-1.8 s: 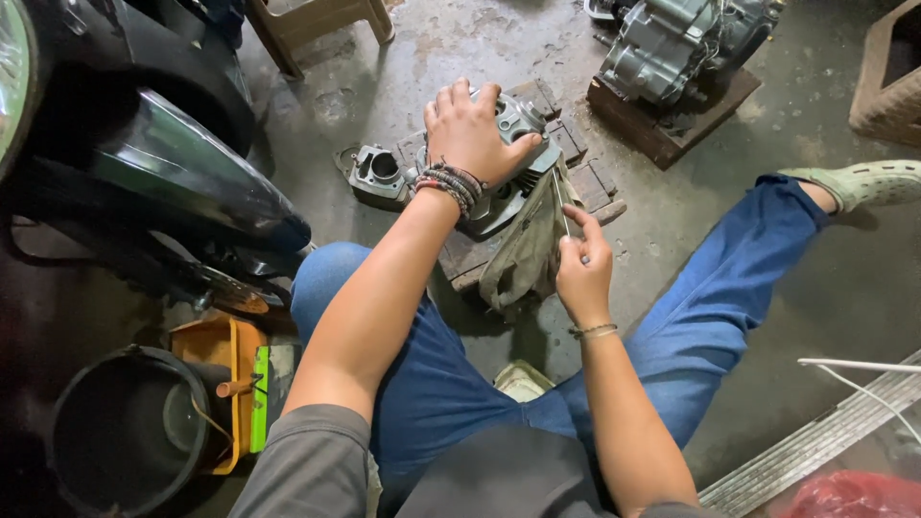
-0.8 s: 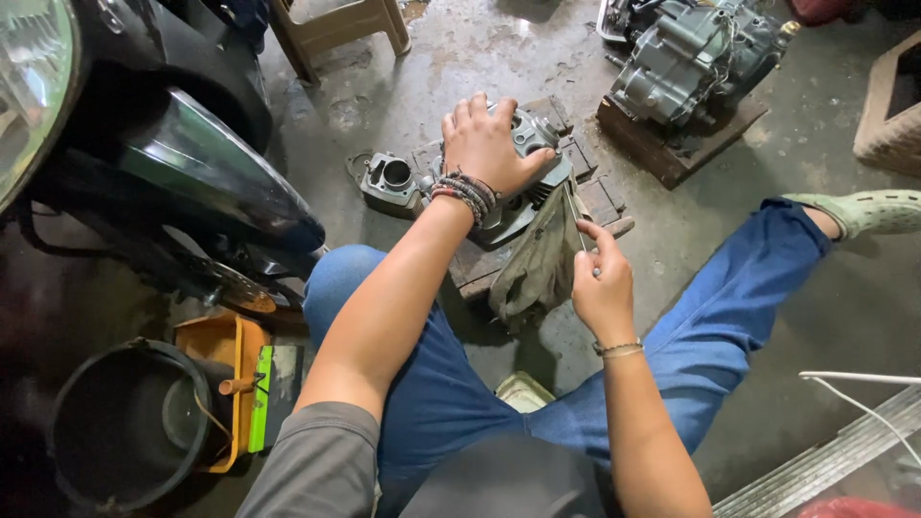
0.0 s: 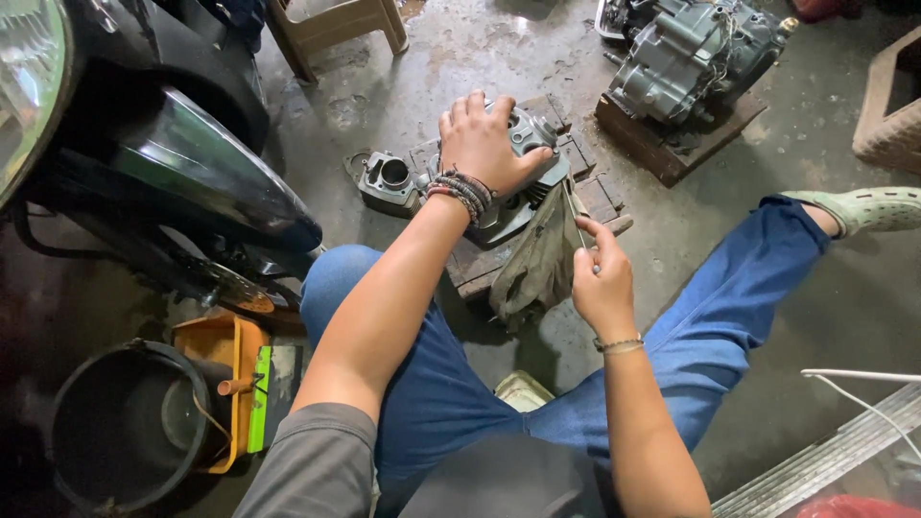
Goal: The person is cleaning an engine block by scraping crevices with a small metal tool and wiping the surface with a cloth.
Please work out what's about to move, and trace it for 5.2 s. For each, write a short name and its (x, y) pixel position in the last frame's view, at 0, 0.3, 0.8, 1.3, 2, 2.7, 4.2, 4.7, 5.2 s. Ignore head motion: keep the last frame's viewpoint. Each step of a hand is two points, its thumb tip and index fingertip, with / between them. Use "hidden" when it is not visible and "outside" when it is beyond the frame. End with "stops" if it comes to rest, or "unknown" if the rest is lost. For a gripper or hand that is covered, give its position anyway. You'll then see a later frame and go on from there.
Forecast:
thin metal scraping tool: (578, 227) (581, 226) (582, 233) (576, 246) (579, 252) (583, 237) (576, 233) (578, 237) (579, 241)
right hand: (586, 257)/(579, 223) (590, 254)/(580, 221) (588, 264)/(580, 229) (589, 284)/(579, 250) (594, 287)/(582, 256) (604, 273)/(589, 242) (596, 267)/(580, 236) (599, 272)/(582, 242) (600, 276)/(583, 248)

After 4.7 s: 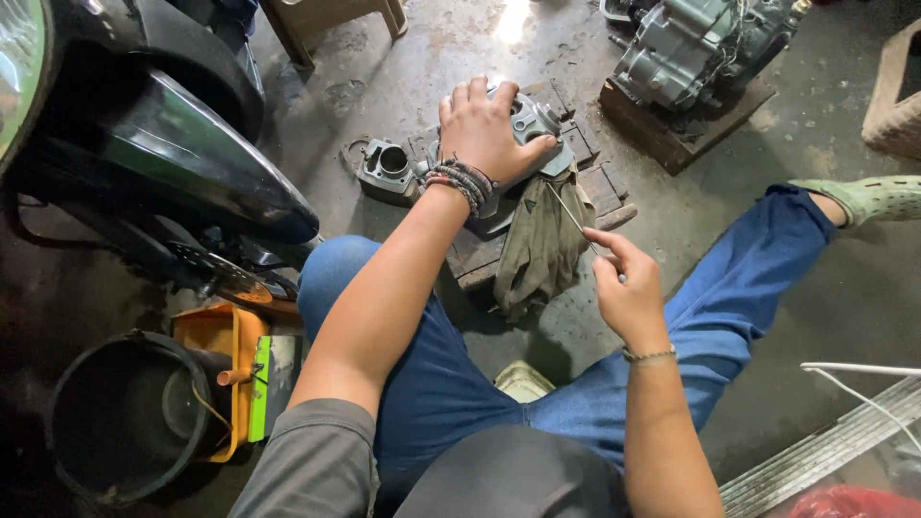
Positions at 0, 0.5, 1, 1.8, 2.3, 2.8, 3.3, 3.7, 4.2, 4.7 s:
right hand: (603, 265)/(585, 234) (603, 270)/(586, 240) (606, 272)/(586, 242) (600, 266)/(585, 233) (603, 264)/(589, 233) (604, 262)/(587, 232) (599, 256)/(583, 227) (595, 259)/(580, 229) (590, 272)/(586, 240) (584, 274)/(573, 241)

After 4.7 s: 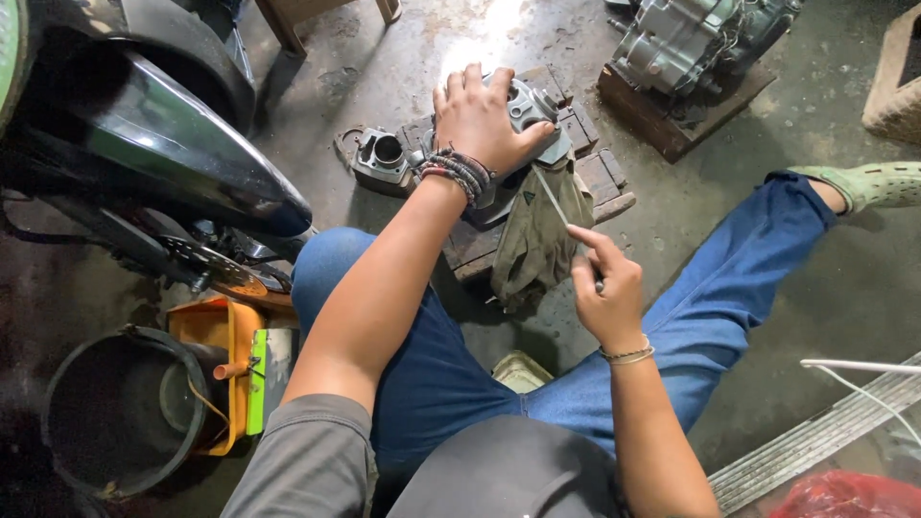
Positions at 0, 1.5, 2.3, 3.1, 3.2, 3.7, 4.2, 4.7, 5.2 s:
thin metal scraping tool: (566, 224) (570, 235) (562, 236) (561, 235) (549, 245) (555, 238) (561, 237) (567, 238) (554, 247)
right hand: (582, 264)/(571, 231) (579, 270)/(568, 246) (582, 274)/(569, 239) (575, 275)/(567, 237) (562, 283)/(554, 249) (577, 276)/(563, 243) (578, 272)/(569, 242) (586, 273)/(575, 243) (568, 284)/(559, 253)

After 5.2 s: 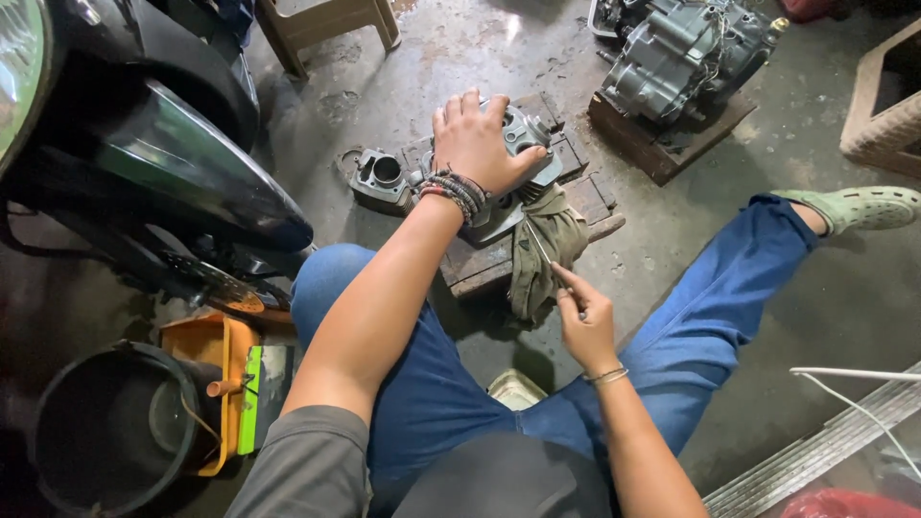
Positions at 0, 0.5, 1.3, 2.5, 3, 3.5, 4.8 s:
thin metal scraping tool: (550, 262) (563, 252) (539, 234) (549, 239) (548, 236) (567, 250) (574, 258)
right hand: (563, 297)/(554, 267) (579, 286)/(570, 259) (554, 260)/(542, 235) (566, 265)/(555, 241) (566, 261)/(553, 235) (586, 279)/(575, 253) (577, 282)/(577, 257)

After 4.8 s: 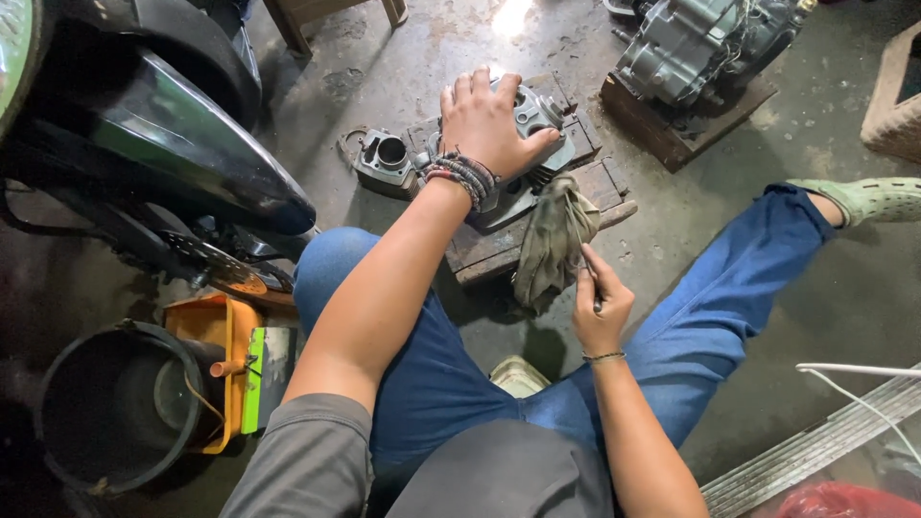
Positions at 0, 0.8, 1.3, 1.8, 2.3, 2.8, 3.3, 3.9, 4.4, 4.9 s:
thin metal scraping tool: (583, 249) (581, 226) (572, 223) (567, 228) (570, 222) (563, 229) (563, 227) (562, 221) (559, 221) (563, 200)
olive green rag: (553, 239) (553, 238) (552, 236) (552, 235) (555, 232) (556, 228) stops
right hand: (585, 274)/(587, 248) (585, 257)/(583, 228) (574, 251)/(575, 223) (561, 255)/(568, 220) (560, 238)/(572, 202) (543, 243)/(566, 203) (538, 244)/(565, 199) (539, 232)/(564, 187) (541, 234)/(564, 196) (542, 211)/(568, 174)

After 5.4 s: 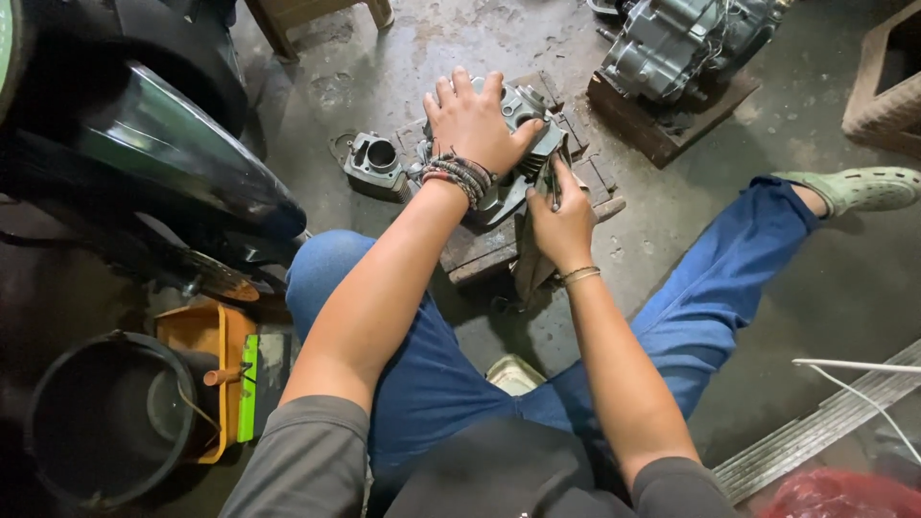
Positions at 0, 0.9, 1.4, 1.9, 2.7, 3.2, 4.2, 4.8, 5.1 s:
thin metal scraping tool: (554, 181) (562, 221) (559, 238) (567, 225) (531, 245) (561, 242) (559, 254) (558, 248) (559, 233)
right hand: (534, 195)/(556, 160) (547, 250)/(559, 204) (550, 265)/(562, 230) (558, 251)/(565, 216) (526, 279)/(534, 242) (562, 286)/(567, 250) (560, 283)/(562, 249) (553, 271)/(556, 238) (561, 249)/(560, 225)

